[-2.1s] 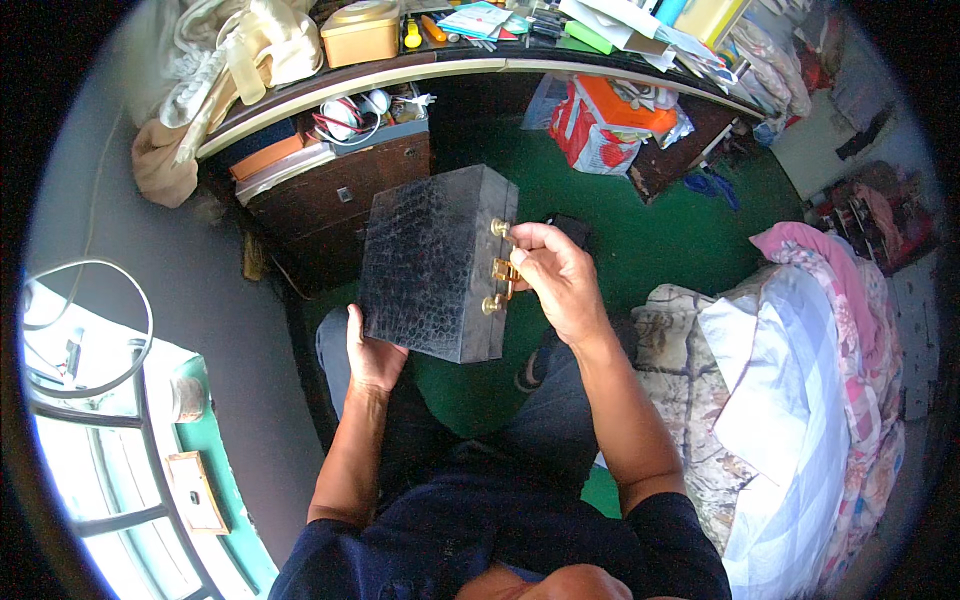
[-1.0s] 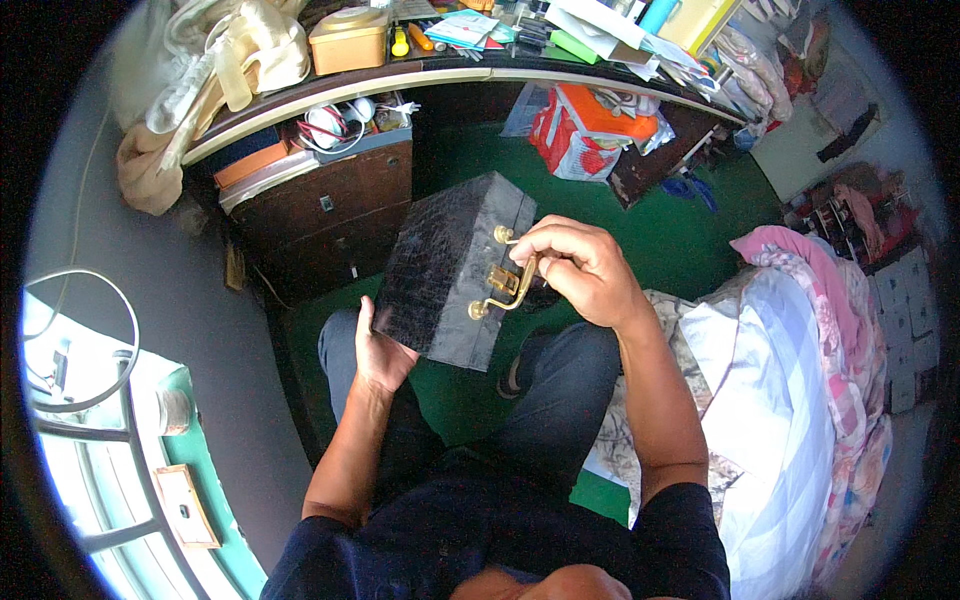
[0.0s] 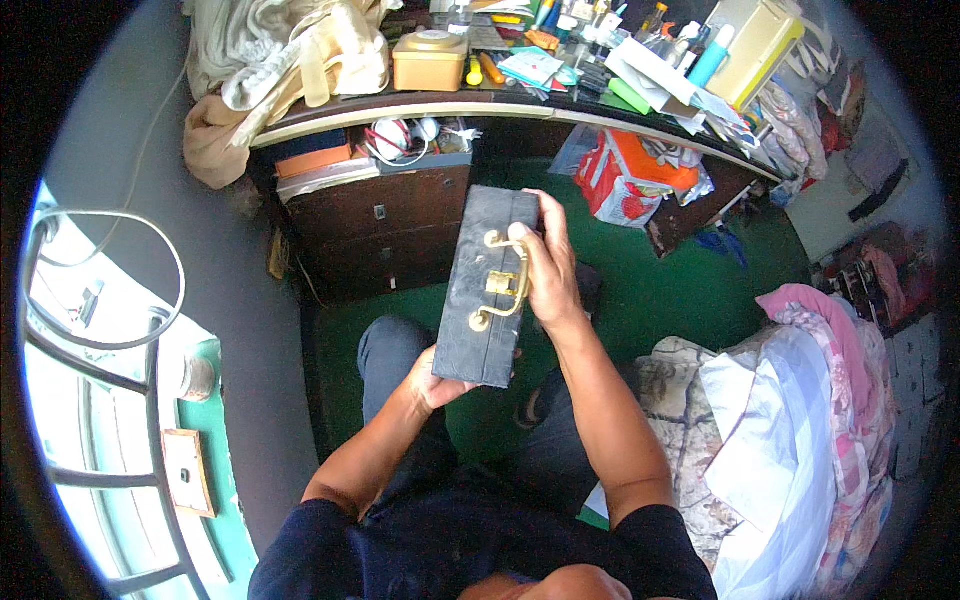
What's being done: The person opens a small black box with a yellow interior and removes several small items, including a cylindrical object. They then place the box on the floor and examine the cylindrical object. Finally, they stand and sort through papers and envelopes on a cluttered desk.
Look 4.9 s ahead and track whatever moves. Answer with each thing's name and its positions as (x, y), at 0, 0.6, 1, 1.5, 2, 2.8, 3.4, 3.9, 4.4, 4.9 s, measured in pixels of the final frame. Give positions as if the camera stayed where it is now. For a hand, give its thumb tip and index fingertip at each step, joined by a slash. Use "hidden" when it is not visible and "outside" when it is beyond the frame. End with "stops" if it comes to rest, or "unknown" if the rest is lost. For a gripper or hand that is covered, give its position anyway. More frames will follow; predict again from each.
black box with yellow interior: (487, 285) (447, 324) (445, 332) (437, 339) (437, 346) (425, 342) (432, 333) (436, 334) (423, 327) (426, 323)
left hand: (456, 323)/(495, 320) (448, 316)/(457, 294) (447, 307)/(450, 281) (452, 309)/(458, 281) (453, 314)/(459, 286) (465, 336)/(462, 307) (447, 324)/(458, 301) (417, 315)/(453, 302) unknown
right hand: (514, 228)/(524, 196) (439, 269)/(453, 230) (458, 322)/(433, 266) (431, 317)/(419, 262) (434, 313)/(413, 274) (443, 339)/(439, 330) (516, 307)/(510, 293) (512, 301)/(509, 285) (525, 287)/(523, 267) (534, 273)/(527, 252)

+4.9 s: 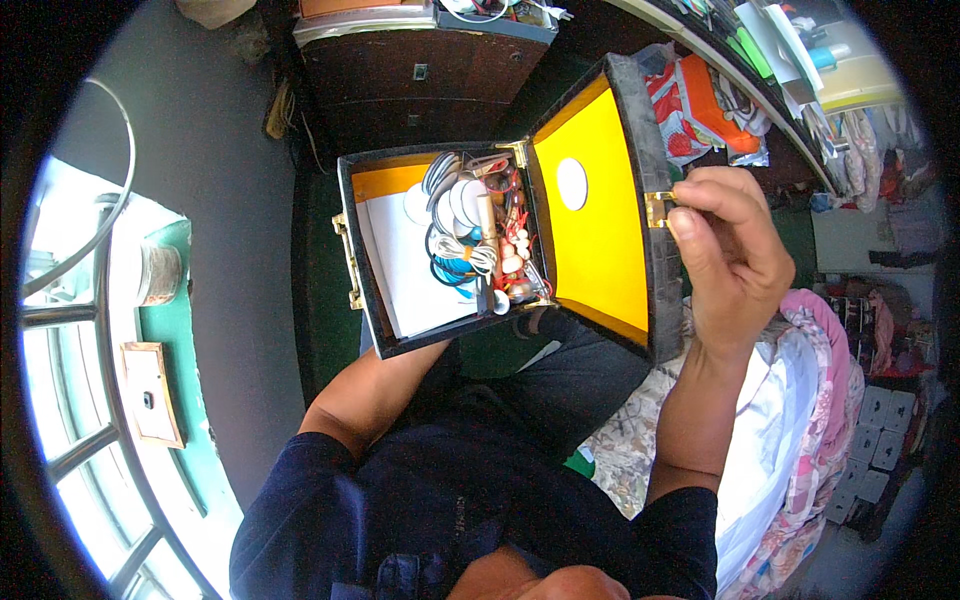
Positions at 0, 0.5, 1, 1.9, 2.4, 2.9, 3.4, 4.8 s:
small metal goblet: (515, 295) (511, 295) (510, 295) (513, 284) (516, 280) (514, 276) (513, 282) (500, 292)
brown leather case with metal clip: hidden (484, 162) (481, 164) (470, 158) (458, 160) (458, 160) (449, 161) (445, 163)
wooden cylinder: (490, 219) (483, 217) (483, 219) (480, 215) (474, 218) (473, 223) (466, 221) (449, 235)
right hand: (673, 214)/(681, 187) (691, 206)/(701, 183) (706, 204)/(716, 183) (571, 334)/(581, 304) (497, 312)/(512, 277) (484, 317)/(498, 292) (526, 315)/(534, 298) (509, 330)/(517, 302)

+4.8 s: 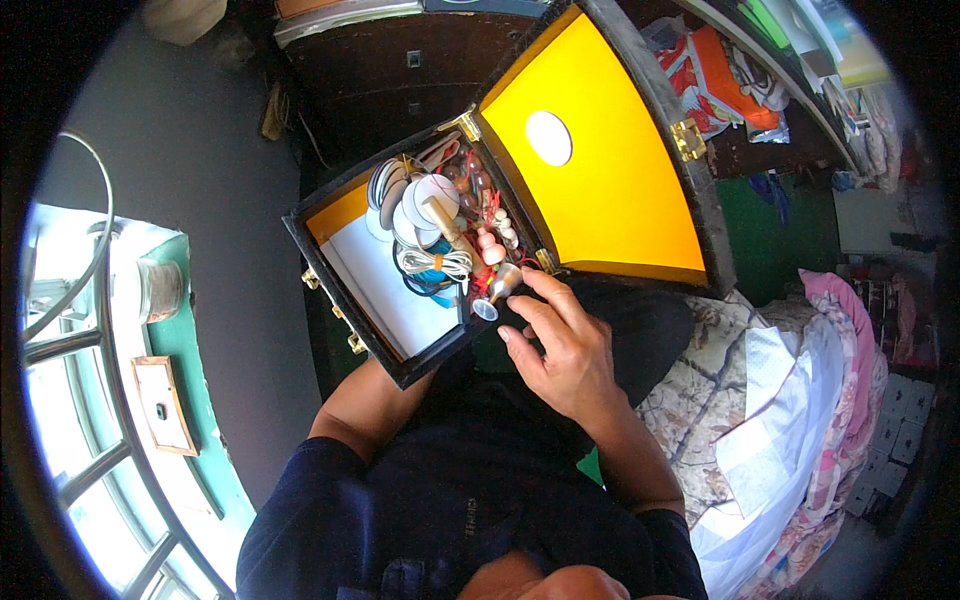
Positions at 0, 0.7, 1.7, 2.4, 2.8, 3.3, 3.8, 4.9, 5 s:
black box with yellow interior: (502, 207) (499, 205) (509, 213) (512, 216) stops
small metal goblet: (498, 289) (488, 305) (391, 289) (399, 305) (403, 314) (398, 315) (398, 311) (405, 305) (402, 304)
brown leather case with metal clip: (438, 153) (444, 154) (458, 155) (460, 159) (467, 164) (469, 167) (466, 171) (480, 170) (486, 170)
wooden cylinder: (449, 228) (454, 230) (469, 233) (427, 277) (440, 285) (451, 291) (459, 296) (476, 285) (473, 283)
left hand: (470, 224)/(487, 221) (463, 237)/(480, 233) (461, 223)/(480, 217) (467, 229)/(486, 224) (465, 228)/(483, 224) (472, 236)/(490, 232) (488, 247)/(505, 243) (475, 231)/(496, 228) (471, 231)/(492, 228)
right hand: (510, 330)/(517, 300) (487, 329)/(495, 299) (423, 332)/(413, 316) (461, 289)/(466, 252) (407, 319)/(418, 252) (418, 270)/(441, 203) (463, 242)/(472, 215) (492, 184)/(496, 166) (508, 174)/(501, 161)

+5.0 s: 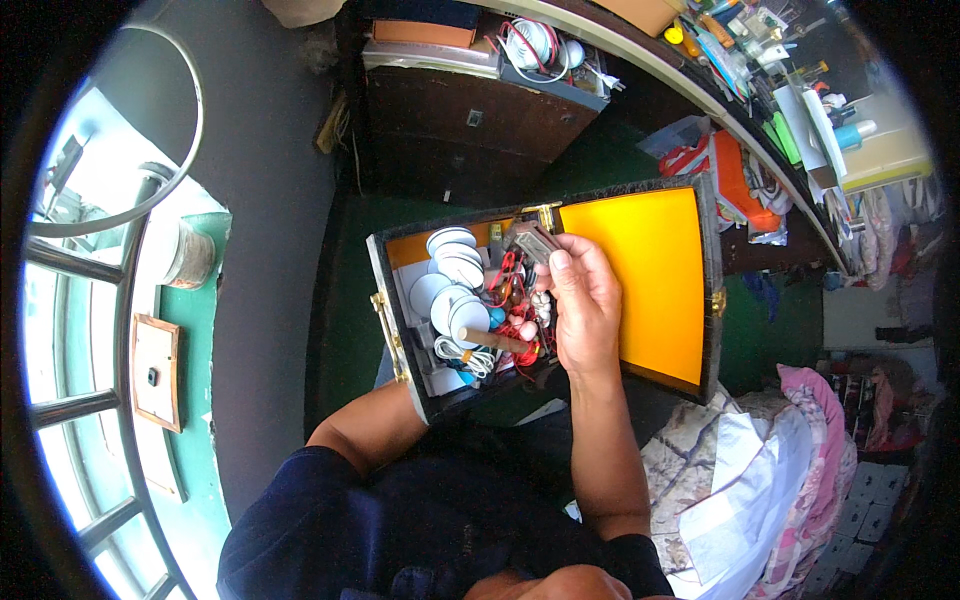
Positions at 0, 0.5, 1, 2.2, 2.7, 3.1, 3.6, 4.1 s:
brown leather case with metal clip: (538, 244) (550, 241) (550, 246) (556, 251) (549, 253) (546, 258) stops
right hand: (557, 253)/(550, 240) (586, 251)/(553, 245) (583, 255)/(553, 243) (566, 266)/(553, 243) (543, 264)/(549, 237) (526, 278)/(548, 243) (527, 279)/(540, 256) (535, 281)/(535, 256)

